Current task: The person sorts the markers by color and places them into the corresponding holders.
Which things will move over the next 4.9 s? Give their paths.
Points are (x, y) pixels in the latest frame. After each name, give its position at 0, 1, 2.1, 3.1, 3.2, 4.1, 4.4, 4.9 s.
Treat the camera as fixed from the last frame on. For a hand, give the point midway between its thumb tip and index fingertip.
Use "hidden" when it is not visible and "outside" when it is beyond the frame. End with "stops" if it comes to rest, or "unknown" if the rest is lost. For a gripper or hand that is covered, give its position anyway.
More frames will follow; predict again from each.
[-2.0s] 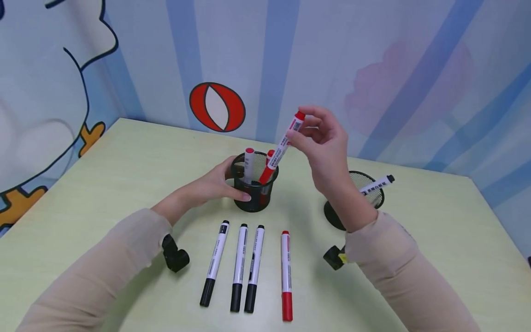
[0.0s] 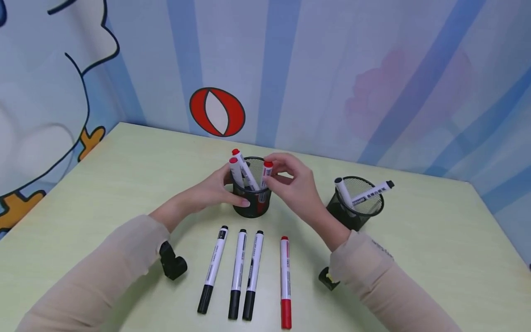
white marker with red cap: (285, 281) (285, 281) (285, 281) (285, 281) (286, 282) (295, 278) (294, 268) (296, 238)
right hand: (265, 169) (279, 171) (291, 208) (280, 235) (278, 236) (281, 237) (282, 225) (288, 199)

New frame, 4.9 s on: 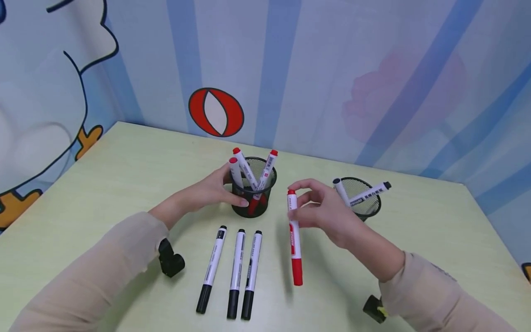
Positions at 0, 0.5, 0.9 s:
white marker with red cap: (295, 238) (295, 214) (295, 196)
right hand: (287, 199) (290, 178) (294, 162)

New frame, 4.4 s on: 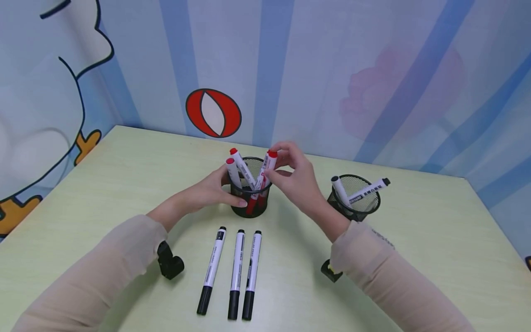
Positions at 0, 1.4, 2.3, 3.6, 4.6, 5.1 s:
right hand: (267, 162) (272, 166) (290, 167) (395, 177) (356, 200) (349, 202)

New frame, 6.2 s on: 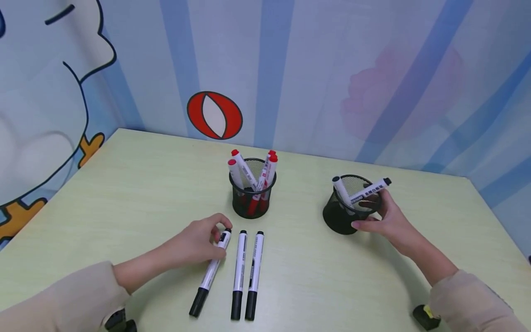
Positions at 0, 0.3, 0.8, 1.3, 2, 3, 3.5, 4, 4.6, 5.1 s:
white marker with black cap: (212, 271) (218, 266) (226, 261) (235, 257) (255, 243) (306, 217) (324, 198) (333, 182) (346, 172) (353, 170)
left hand: (232, 235) (238, 229) (245, 223) (253, 220) (268, 207) (309, 187) (323, 169) (331, 156) (343, 147) (351, 148)

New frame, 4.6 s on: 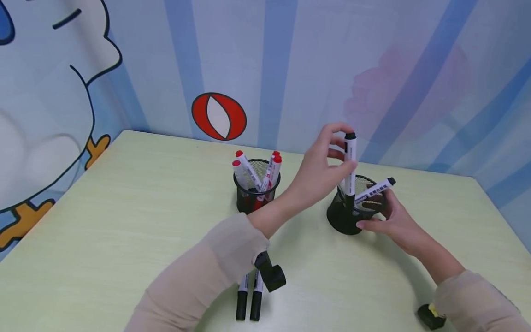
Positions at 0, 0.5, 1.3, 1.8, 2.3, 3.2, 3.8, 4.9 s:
white marker with black cap: (350, 172) (358, 170) (353, 189) (354, 190) (354, 191) (352, 193) (371, 203) (371, 203)
left hand: (347, 148) (355, 149) (356, 175) (353, 180) (353, 182) (348, 184) (344, 185) (316, 205)

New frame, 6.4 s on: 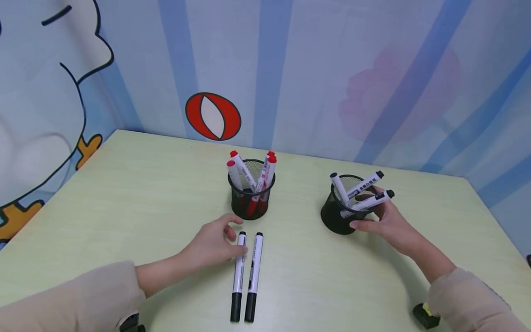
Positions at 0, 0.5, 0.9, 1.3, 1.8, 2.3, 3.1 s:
white marker with black cap: (239, 276) (239, 276) (232, 277) (232, 276) (236, 269) (239, 264) (252, 250)
left hand: (247, 231) (250, 237) (247, 239) (247, 238) (250, 230) (255, 224) (264, 212)

